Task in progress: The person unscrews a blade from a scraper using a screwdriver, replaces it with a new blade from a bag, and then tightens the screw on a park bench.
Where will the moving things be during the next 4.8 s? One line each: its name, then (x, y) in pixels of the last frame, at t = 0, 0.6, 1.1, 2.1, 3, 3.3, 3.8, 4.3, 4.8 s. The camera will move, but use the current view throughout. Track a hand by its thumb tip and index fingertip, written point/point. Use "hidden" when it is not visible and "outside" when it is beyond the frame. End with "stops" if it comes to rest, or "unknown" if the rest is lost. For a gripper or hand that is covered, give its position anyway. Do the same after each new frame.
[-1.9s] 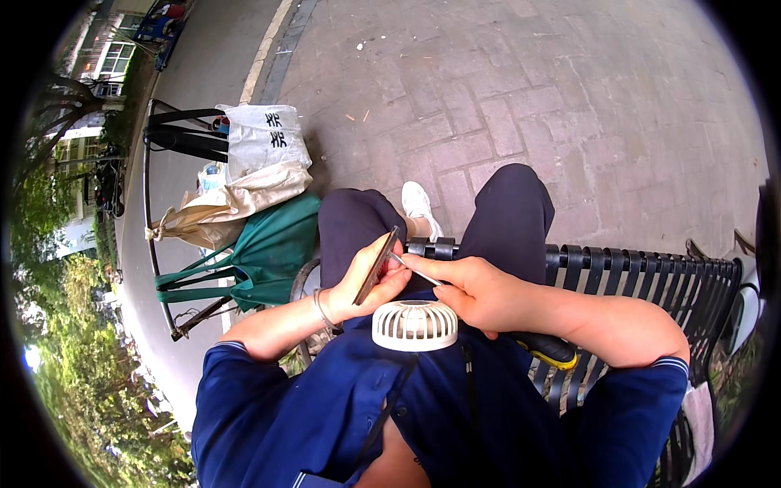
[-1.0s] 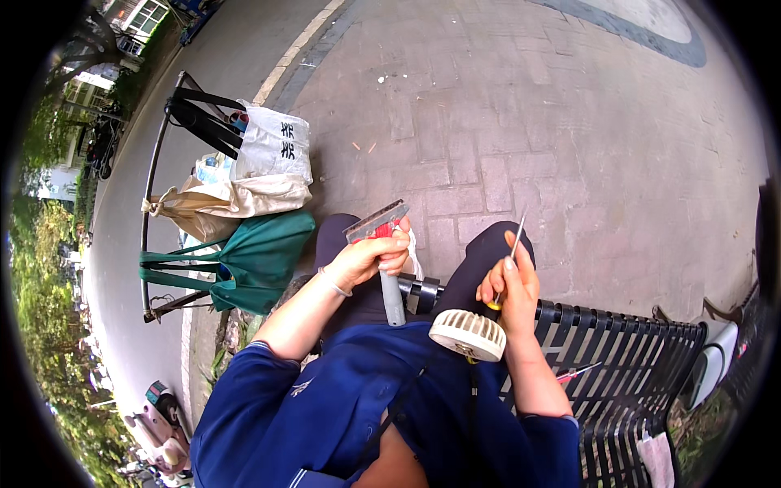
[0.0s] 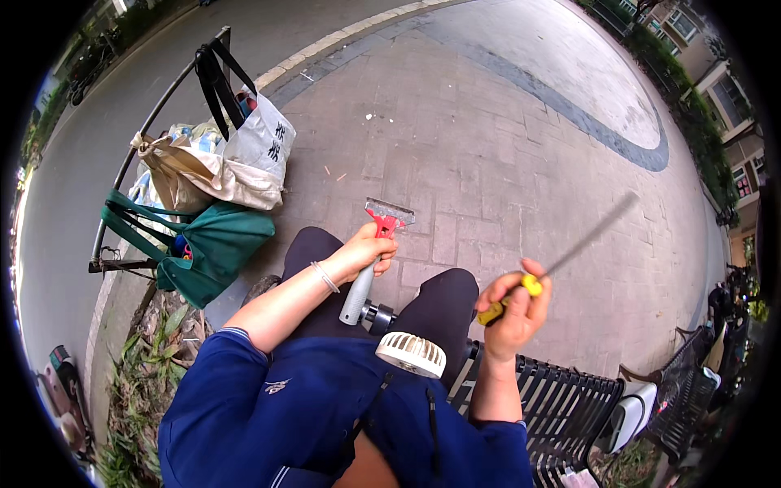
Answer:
red and grey scraper: (378, 246) (378, 250) (363, 257) (351, 248) (381, 257) (378, 261) (386, 266) (369, 260) (353, 264)
long screwdriver with yellow and black handle: (537, 281) (447, 278) (531, 299) (425, 316) (473, 404) (480, 440) stops
small screwdriver with red handle: (507, 409) (507, 409) (507, 409) (507, 409) (507, 409) (504, 411) (531, 388) (431, 289) (405, 280)
left hand: (397, 245)/(389, 245) (401, 242)/(394, 236) (376, 262)/(373, 254) (321, 208)/(388, 241) (388, 226)/(403, 247) (392, 241)/(402, 250) (377, 220)/(416, 240) (362, 209)/(375, 249) (352, 217)/(357, 264)
right hand: (493, 283)/(499, 259) (442, 277)/(446, 270) (508, 300)/(510, 281) (432, 334)/(418, 295) (468, 396)/(469, 402) (474, 405)/(477, 410) (522, 388)/(524, 389) (425, 306)/(418, 279) (414, 306)/(402, 275)

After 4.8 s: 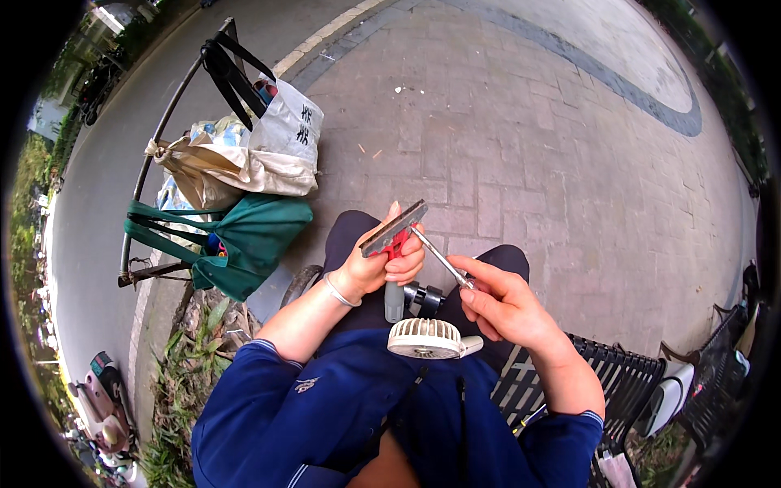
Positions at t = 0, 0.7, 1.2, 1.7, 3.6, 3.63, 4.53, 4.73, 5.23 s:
red and grey scraper: (395, 251) (396, 267) (389, 281) (388, 275) (547, 344) (547, 344) (546, 350) stops
small screwdriver with red handle: (461, 278) (460, 294) (443, 291) (472, 291) (539, 412) (538, 412) (549, 390) (547, 391) (561, 384)
left hand: (389, 200)/(399, 251) (400, 220)/(398, 269) (395, 243)/(389, 292) (393, 236)/(385, 283) (544, 351)/(552, 343) (544, 352)/(552, 343) (536, 354)/(558, 334) (537, 357)/(558, 334) (540, 360)/(556, 333)
right hand: (465, 294)/(449, 261) (464, 306)/(445, 279) (464, 321)/(444, 279) (482, 306)/(468, 265) (532, 412)/(542, 404) (532, 411)/(542, 403) (547, 393)/(549, 386) (546, 394)/(548, 386) (562, 385)/(557, 378)

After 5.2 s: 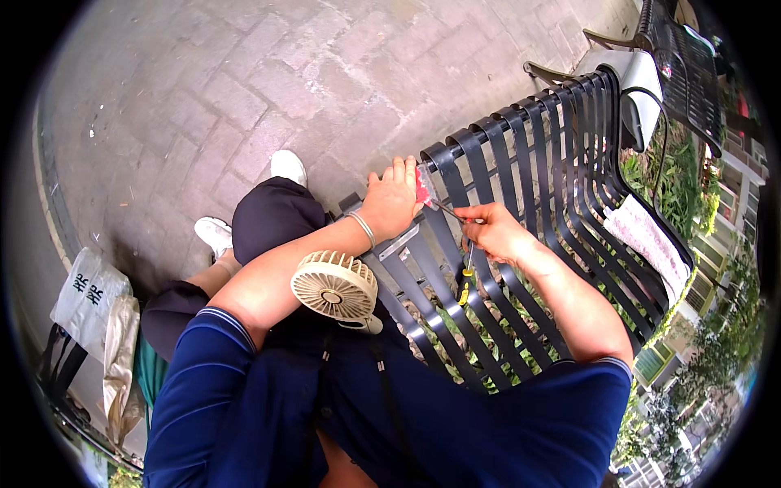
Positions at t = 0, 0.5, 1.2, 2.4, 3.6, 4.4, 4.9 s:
red and grey scraper: (416, 190) (417, 192) (416, 189) (410, 180) (401, 176) stops
long screwdriver with yellow and black handle: (469, 268) (469, 268) (469, 268) (469, 268) (466, 257) (491, 238) (495, 231)
small screwdriver with red handle: (466, 222) (452, 213) (466, 231) (478, 239) (453, 258) stops
left hand: (418, 205)/(409, 158) (417, 207)/(409, 160) (414, 199)/(408, 154) (405, 192)/(403, 152) (400, 188)/(395, 163) stops
right hand: (466, 230)/(456, 214) (471, 234)/(464, 230) (463, 236)/(458, 217) (468, 242)/(471, 221) (460, 259)/(475, 247) (483, 244)/(466, 214) (487, 234)/(468, 204)

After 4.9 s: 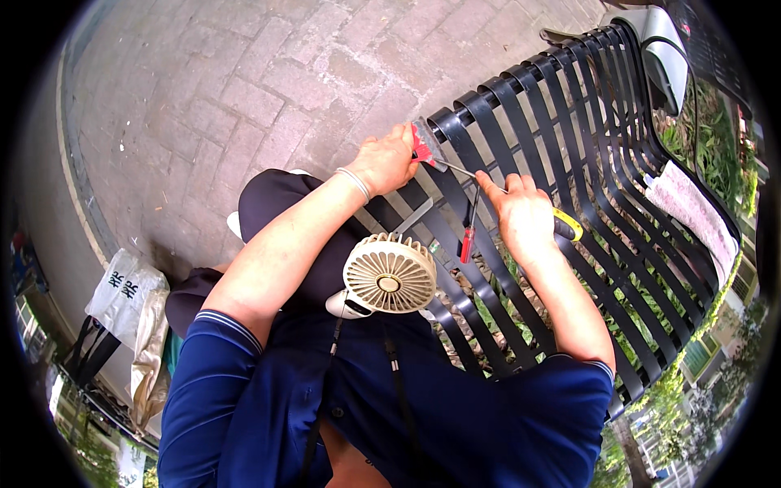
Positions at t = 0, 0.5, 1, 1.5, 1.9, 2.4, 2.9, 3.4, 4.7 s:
red and grey scraper: (415, 150) (418, 151) (416, 148) (417, 149) (418, 149) (420, 150) (422, 150) (424, 152) (382, 120)
long screwdriver with yellow and black handle: (515, 198) (515, 199) (471, 244) (487, 239) (495, 228) (496, 226) (500, 219) (497, 197) (473, 214)
left hand: (412, 162)/(407, 138) (413, 161)/(409, 135) (412, 159)/(409, 134) (412, 160)/(407, 135) (412, 162)/(408, 133) (414, 164)/(410, 134) (416, 164)/(412, 138) (416, 167)/(412, 134) (395, 124)/(391, 120)
right hand: (508, 202)/(482, 170) (508, 206)/(484, 168) (456, 226)/(452, 205) (480, 221)/(470, 187) (481, 211)/(467, 183) (481, 211)/(467, 186) (477, 201)/(460, 178) (499, 203)/(473, 168) (462, 206)/(457, 195)

